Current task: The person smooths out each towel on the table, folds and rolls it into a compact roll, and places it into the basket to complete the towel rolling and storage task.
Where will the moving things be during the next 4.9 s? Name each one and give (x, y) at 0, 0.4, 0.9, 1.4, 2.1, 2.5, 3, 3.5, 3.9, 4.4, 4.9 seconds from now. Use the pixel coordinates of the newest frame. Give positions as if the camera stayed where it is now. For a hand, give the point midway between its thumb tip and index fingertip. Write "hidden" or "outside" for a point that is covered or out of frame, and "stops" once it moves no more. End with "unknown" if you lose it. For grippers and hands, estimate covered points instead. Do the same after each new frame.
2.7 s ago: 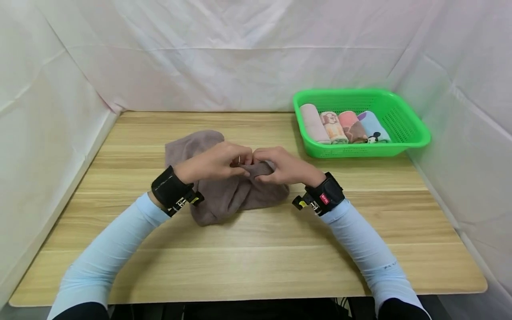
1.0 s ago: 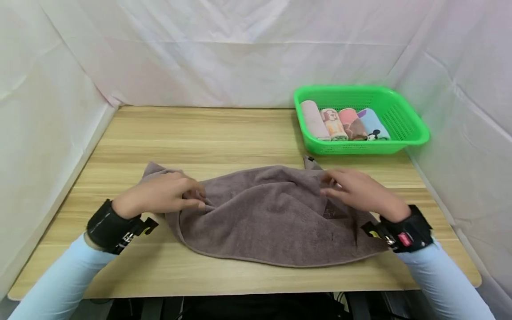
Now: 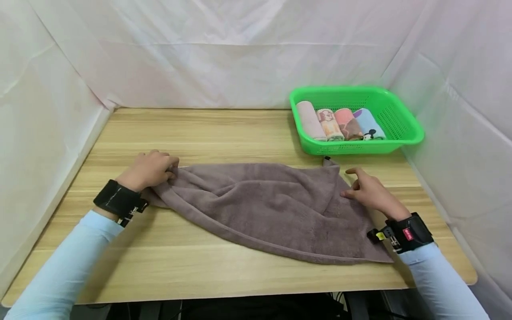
gray-brown towel: (268, 206) (278, 196) (269, 196) (267, 200) (266, 207) (266, 207) (267, 203) (267, 169) (268, 179) (268, 182) (268, 183)
left hand: (172, 173) (168, 152) (152, 204) (183, 182) (180, 165) (176, 151) (153, 138) (143, 140) (145, 187) (154, 199) (160, 186)
right hand: (347, 181) (390, 180) (345, 184) (351, 189) (370, 163) (376, 158) (404, 146) (422, 143) (408, 188) (390, 189) (385, 176)

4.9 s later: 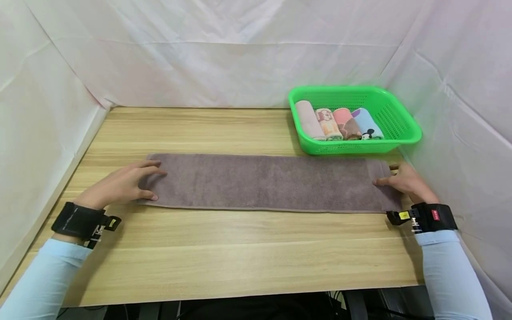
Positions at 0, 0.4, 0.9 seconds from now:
gray-brown towel: (268, 183) (276, 183) (338, 183)
left hand: (159, 187) (164, 186) (210, 185)
right hand: (383, 176) (398, 172) (462, 118)

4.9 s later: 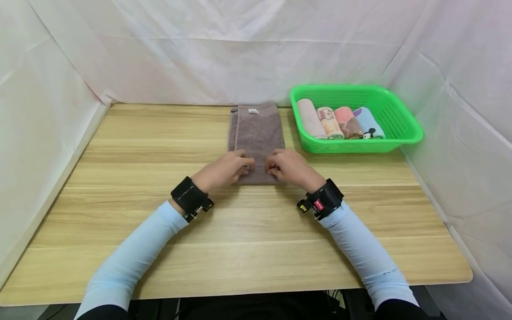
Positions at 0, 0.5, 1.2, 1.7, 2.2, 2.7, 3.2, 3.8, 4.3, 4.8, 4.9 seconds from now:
gray-brown towel: (258, 146) (258, 145) (256, 150) (256, 148) (257, 153) (260, 152) (261, 156) (259, 162) (260, 164) (259, 170) (259, 170)
left hand: (250, 171) (246, 179) (247, 169) (250, 175) (248, 172) (254, 159) (250, 172) (254, 168) (253, 169) (253, 165) (253, 164)
right hand: (268, 173) (275, 178) (272, 170) (273, 176) (268, 171) (269, 162) (271, 166) (270, 172) (268, 162) (265, 170) (264, 169)

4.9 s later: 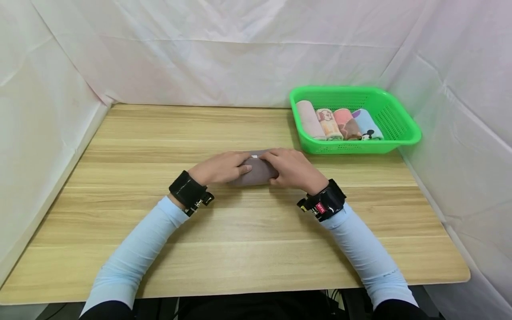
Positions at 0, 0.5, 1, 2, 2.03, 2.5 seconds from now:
left hand: (253, 165) (254, 173) (253, 175) (263, 150) (263, 149) unknown

